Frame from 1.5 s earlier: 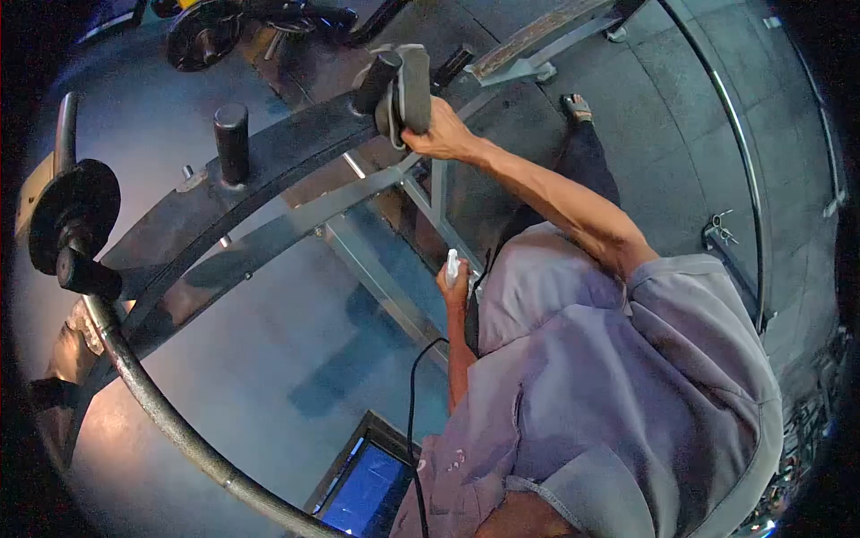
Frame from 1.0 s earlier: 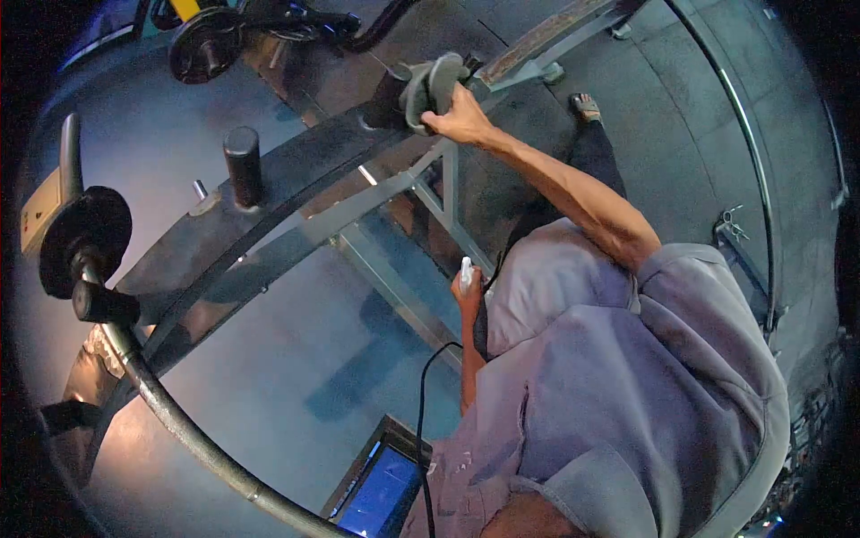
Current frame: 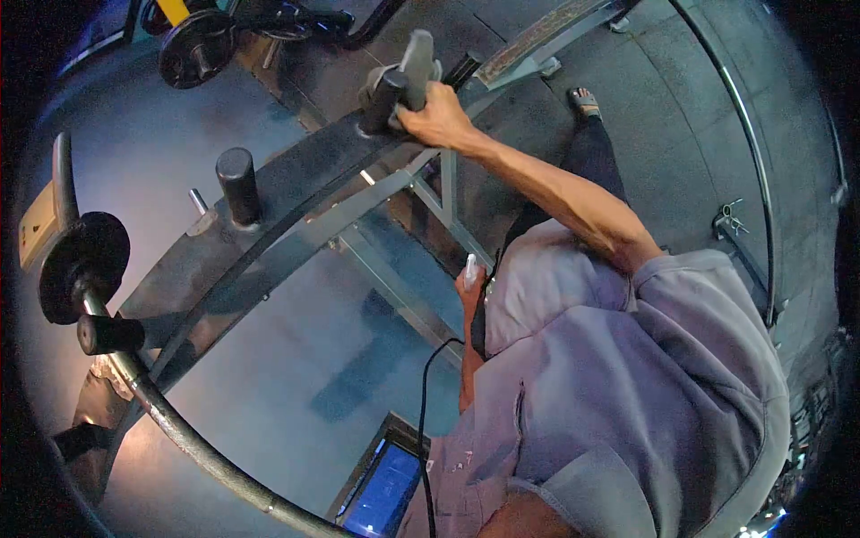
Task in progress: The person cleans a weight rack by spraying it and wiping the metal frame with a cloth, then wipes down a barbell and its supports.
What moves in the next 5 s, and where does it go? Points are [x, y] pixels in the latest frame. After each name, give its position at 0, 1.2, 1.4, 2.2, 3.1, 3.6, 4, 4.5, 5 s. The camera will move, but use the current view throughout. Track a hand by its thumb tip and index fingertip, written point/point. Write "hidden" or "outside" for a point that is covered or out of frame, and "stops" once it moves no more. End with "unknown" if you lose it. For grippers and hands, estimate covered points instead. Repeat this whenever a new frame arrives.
grey cleaning cloth: [414, 73] [428, 67] [414, 78] [406, 58] [405, 61] [411, 79] [429, 71] [402, 93] [436, 86]
clear spray bottle with white nozzle: [472, 272] [470, 266] [468, 264] [460, 259] [464, 259] [469, 264] [469, 262] [473, 252] [471, 247]
left hand: [480, 265]/[480, 263] [480, 256]/[480, 257] [480, 258]/[477, 259] [473, 256]/[464, 246] [476, 253]/[471, 246] [480, 257]/[474, 252] [481, 258]/[471, 248] [484, 247]/[479, 241] [483, 239]/[478, 237]
right hand: [396, 102]/[415, 93] [408, 96]/[424, 90] [397, 104]/[409, 103] [394, 95]/[412, 89] [389, 99]/[411, 92] [399, 116]/[424, 115] [430, 112]/[443, 95] [424, 127]/[428, 105] [454, 128]/[461, 113]

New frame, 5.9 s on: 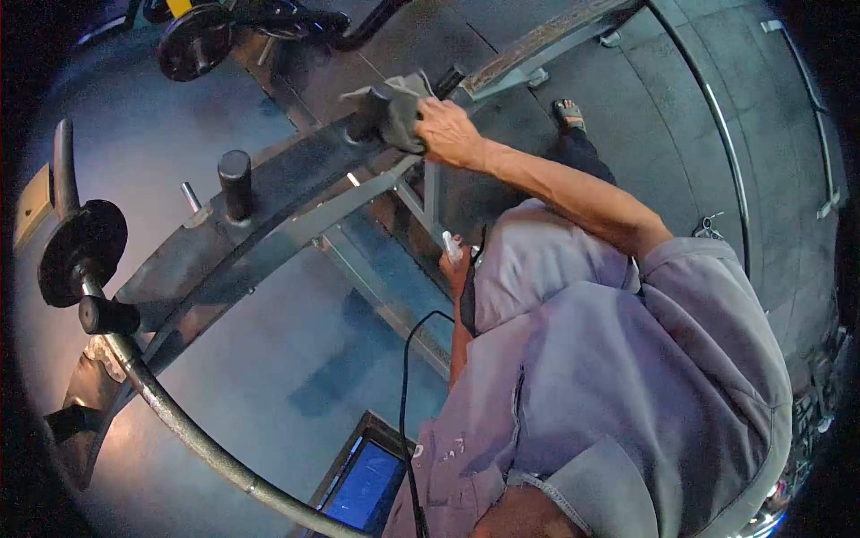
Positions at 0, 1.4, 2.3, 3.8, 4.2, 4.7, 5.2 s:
grey cleaning cloth: [399, 112] [402, 124] [412, 109] [406, 126] [399, 126] [437, 111] [397, 97]
right hand: [424, 142]/[425, 129] [425, 160]/[422, 144] [429, 142]/[430, 121] [435, 162]/[435, 140] [421, 152]/[422, 132] [463, 147]/[462, 124] [422, 132]/[422, 115]

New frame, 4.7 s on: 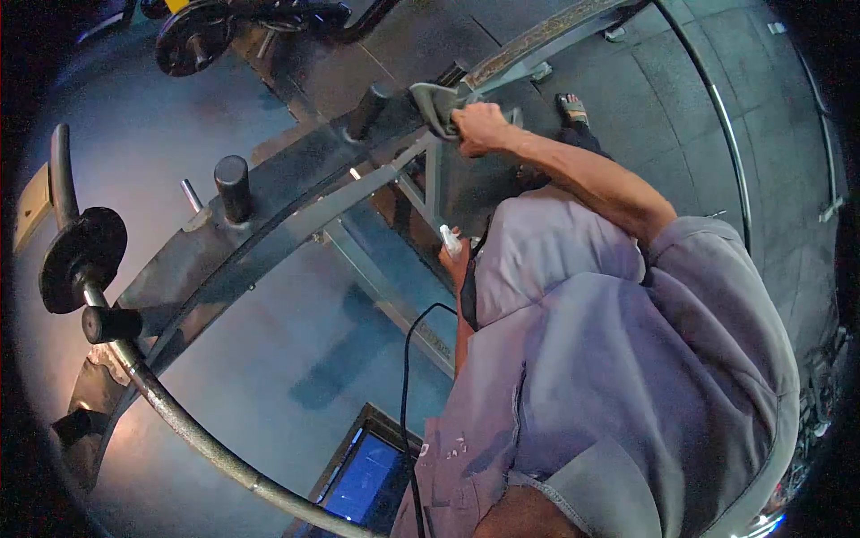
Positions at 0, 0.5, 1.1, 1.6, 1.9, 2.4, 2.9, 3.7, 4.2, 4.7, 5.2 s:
grey cleaning cloth: [438, 108] [398, 94] [399, 96] [432, 78] [396, 97] [403, 107] [599, 102] [628, 134] [623, 126] [578, 60] [395, 108]
clear spray bottle with white nozzle: [453, 242] [455, 238] [453, 211] [452, 210] [454, 224] [455, 223] [455, 178] [449, 182] [458, 185] [442, 203] [463, 245]
left hand: [465, 240]/[460, 232] [462, 233]/[457, 226] [458, 204]/[450, 193] [455, 202]/[448, 193] [463, 220]/[455, 207] [459, 214]/[452, 204] [445, 159]/[439, 157] [425, 140]/[418, 153] [431, 137]/[424, 149] [418, 165]/[414, 172] [458, 224]/[452, 228]
right hand: [464, 144]/[464, 120] [422, 130]/[423, 112] [424, 128]/[421, 109] [445, 104]/[445, 86] [429, 134]/[420, 116] [435, 147]/[427, 125] [604, 122]/[609, 108] [634, 174]/[638, 167] [633, 161]/[636, 155] [574, 72]/[574, 56] [414, 146]/[408, 128]

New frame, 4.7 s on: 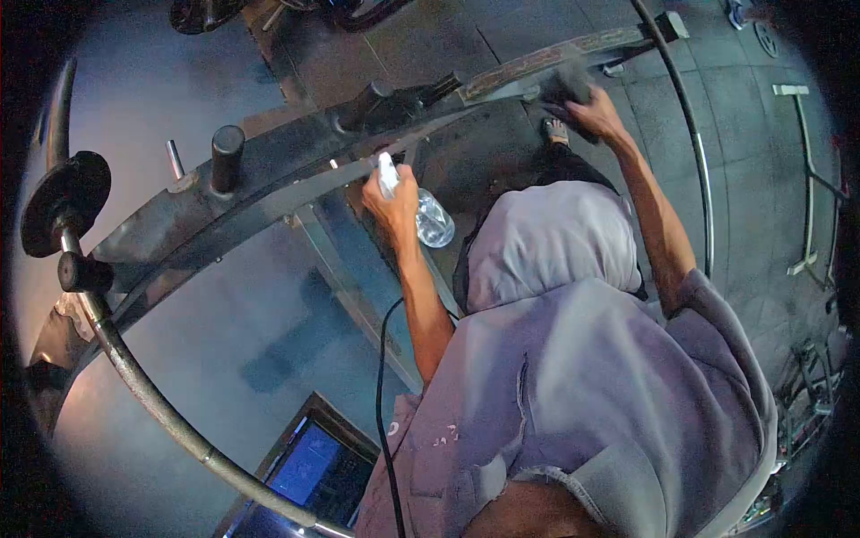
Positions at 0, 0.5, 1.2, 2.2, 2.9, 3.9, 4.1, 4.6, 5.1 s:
grey cleaning cloth: [571, 91] [389, 106] [390, 104] [403, 116] [394, 113] [423, 108] [405, 115] [380, 72] [402, 69]
clear spray bottle with white nozzle: [417, 204] [429, 248] [429, 242] [428, 236] [430, 235] [430, 234] [437, 232] [433, 239] [430, 233]
left hand: [400, 165]/[395, 171] [428, 227]/[421, 230] [430, 228]/[426, 229] [432, 223]/[430, 229] [438, 228]/[435, 232] [440, 223]/[437, 227] [444, 224]/[441, 228] [441, 231]/[438, 235] [437, 226]/[434, 225]
right hand: [565, 102]/[569, 87] [400, 146]/[397, 128] [398, 143]/[397, 120] [412, 151]/[413, 123] [404, 154]/[406, 132] [435, 145]/[439, 127] [420, 157]/[416, 136] [398, 119]/[405, 103] [412, 115]/[417, 101]

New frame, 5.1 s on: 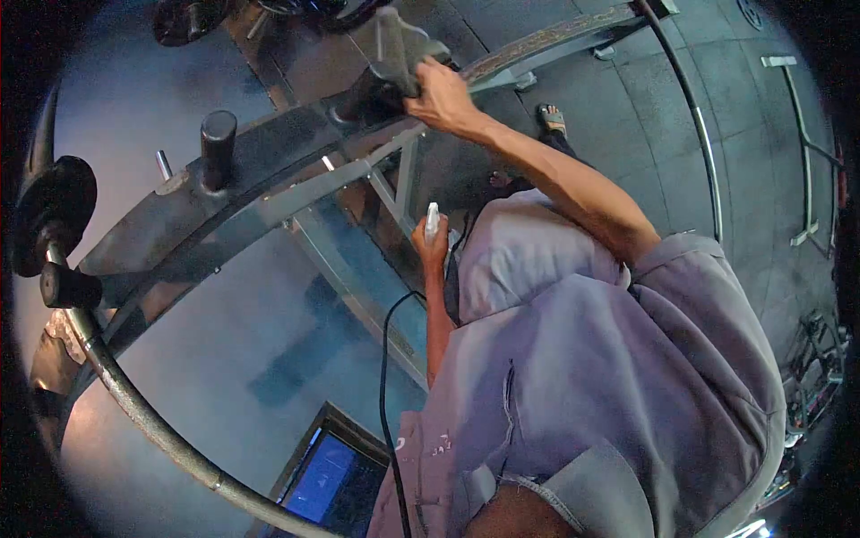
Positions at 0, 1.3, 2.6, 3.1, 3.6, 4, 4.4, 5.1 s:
grey cleaning cloth: [399, 54] [413, 83] [537, 63] [427, 104] [441, 96] [441, 89] [454, 82] [429, 93]
clear spray bottle with white nozzle: [437, 226] [438, 219] [444, 238] [454, 216] [466, 239] [464, 242] stops
left hand: [444, 218]/[441, 217] [438, 201]/[428, 198] [430, 220]/[429, 222] [447, 197]/[445, 200] [458, 223]/[455, 225] [454, 225]/[458, 228] [453, 223]/[456, 227] [450, 220]/[452, 222]
right hand: [413, 101]/[417, 86] [432, 81]/[419, 71] [561, 59]/[542, 40] [448, 90]/[422, 82] [450, 87]/[433, 78] [447, 73]/[432, 57] [471, 59]/[454, 47] [445, 87]/[418, 72]

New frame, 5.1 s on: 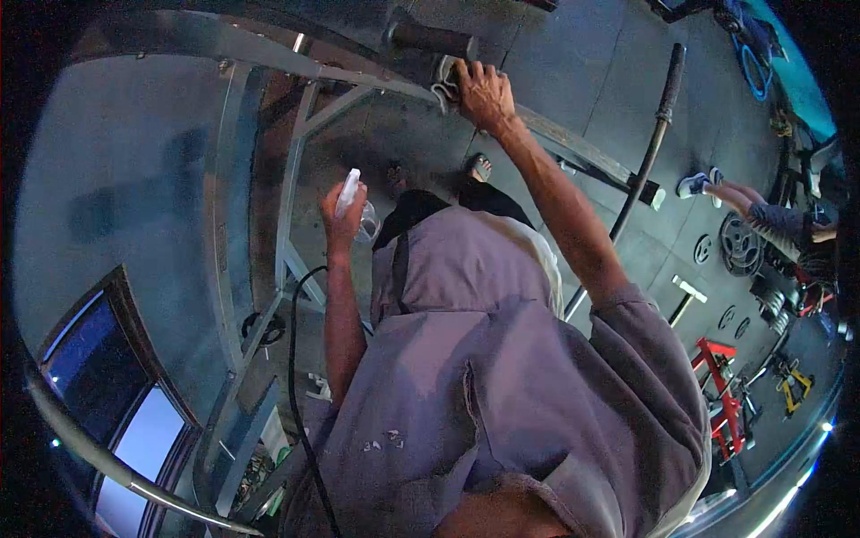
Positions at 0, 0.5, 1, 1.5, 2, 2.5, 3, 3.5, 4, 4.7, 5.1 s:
grey cleaning cloth: [450, 83] [478, 90] [509, 87] [467, 98] [464, 91] [475, 98] [472, 95] [561, 161] [474, 72] [474, 69] [471, 76]
clear spray bottle with white nozzle: [356, 207] [347, 221] [347, 195] [350, 212] [344, 214] [347, 205] [345, 207] [336, 213] [340, 195] [343, 200] [342, 204]
left hand: [364, 187]/[362, 189] [350, 201]/[347, 202] [355, 175]/[350, 175] [355, 192]/[353, 194] [351, 196]/[349, 201] [355, 186]/[354, 186] [355, 188]/[352, 187] [343, 192]/[339, 195] [342, 176]/[338, 177] [351, 179]/[347, 183] [353, 183]/[350, 182]
right hand: [465, 92]/[464, 64] [500, 97]/[490, 75] [532, 101]/[528, 66] [456, 78]/[470, 74] [474, 67]/[483, 73] [478, 65]/[488, 73] [485, 71]/[479, 73] [573, 150]/[579, 155] [462, 96]/[483, 79] [468, 87]/[463, 72] [463, 80]/[476, 63]

